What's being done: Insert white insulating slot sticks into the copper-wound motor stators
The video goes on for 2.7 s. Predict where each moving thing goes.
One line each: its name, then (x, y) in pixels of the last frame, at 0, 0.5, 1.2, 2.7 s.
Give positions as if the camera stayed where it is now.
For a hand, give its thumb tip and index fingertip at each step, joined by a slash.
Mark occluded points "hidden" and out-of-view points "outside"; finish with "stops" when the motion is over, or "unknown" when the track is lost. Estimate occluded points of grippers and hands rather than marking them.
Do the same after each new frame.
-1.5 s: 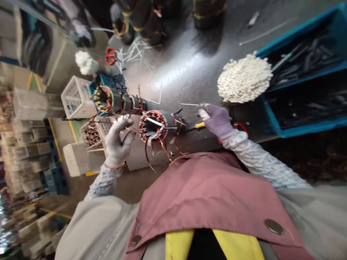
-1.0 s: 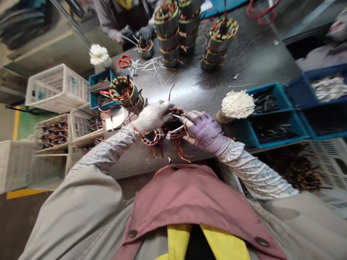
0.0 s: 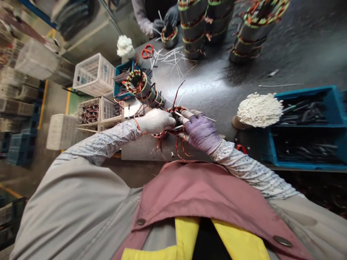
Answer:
copper-wound stator with sleeved leads: (177, 119) (176, 119) (180, 119) (158, 127)
left hand: (170, 128)/(171, 128) (185, 146)/(186, 148) (180, 135)/(183, 134) (184, 129)/(180, 132)
right hand: (180, 133)/(178, 118) (183, 131)/(180, 119) (171, 87)/(168, 94) (183, 134)/(185, 125)

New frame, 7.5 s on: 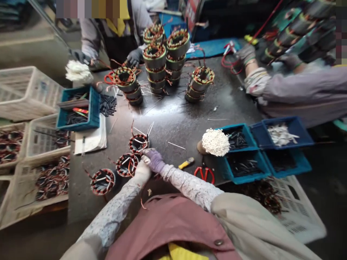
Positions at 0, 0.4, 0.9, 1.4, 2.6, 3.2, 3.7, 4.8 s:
copper-wound stator with sleeved leads: (147, 162) (153, 169) stops
black marker pen: hidden hidden hidden hidden (143, 194) (163, 165) (140, 139) (104, 165)
left hand: (152, 164)/(154, 160) (191, 197)/(179, 196) (198, 184)/(189, 179) (171, 188)/(166, 184) (137, 222)/(146, 206) (114, 213)/(126, 207) (108, 212)/(122, 205) (96, 223)/(111, 215)
right hand: (142, 157)/(139, 153) (181, 193)/(175, 185) (306, 130)/(303, 139) unknown

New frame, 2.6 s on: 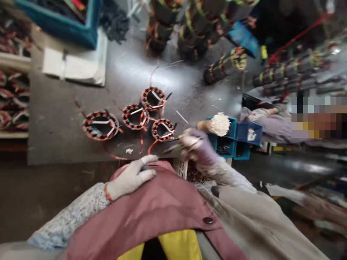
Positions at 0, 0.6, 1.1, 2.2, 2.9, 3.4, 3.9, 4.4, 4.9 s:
black marker pen: (176, 147) (170, 130) (160, 95) (126, 104) (102, 122) (191, 157) hidden hidden hidden
left hand: (154, 171)/(156, 160) (122, 162)/(128, 159) (112, 159)/(121, 157) (94, 168)/(108, 164) (110, 172)/(108, 145) (190, 142)/(183, 128) (112, 143)/(97, 135) (110, 136)/(113, 128) (108, 140)/(109, 134)
right hand: (180, 138)/(184, 142) (165, 132)/(169, 131) (155, 97)/(159, 98) (113, 115)/(120, 116) (85, 123)/(101, 121) (194, 148)/(192, 153) (232, 131)/(234, 127) (149, 134)/(156, 129) (142, 123)/(158, 126)

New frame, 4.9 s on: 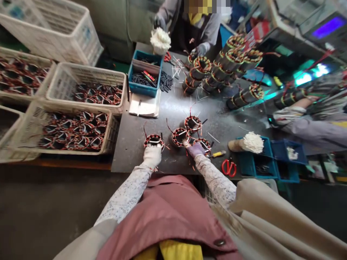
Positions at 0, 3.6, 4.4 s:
copper-wound stator with sleeved leads: (154, 143) (44, 144) (75, 136)
left hand: (160, 153)/(159, 149) (44, 143)/(48, 146) (69, 139)/(73, 139)

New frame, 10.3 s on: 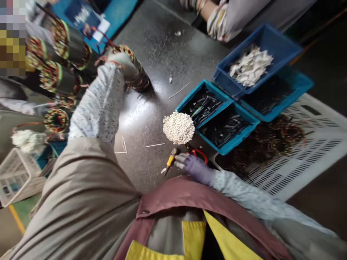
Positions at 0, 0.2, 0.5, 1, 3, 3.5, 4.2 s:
stack of green-trimmed stators: hidden (133, 83) (133, 124) (133, 176) (132, 175) stops
yellow-handled screwdriver: (170, 161) (166, 163) (171, 169) (164, 191) hidden (161, 177) (163, 171)
right hand: (184, 169)/(175, 165) (167, 161)/(165, 161) (171, 172)/(168, 165) (161, 198)/(161, 191) unknown

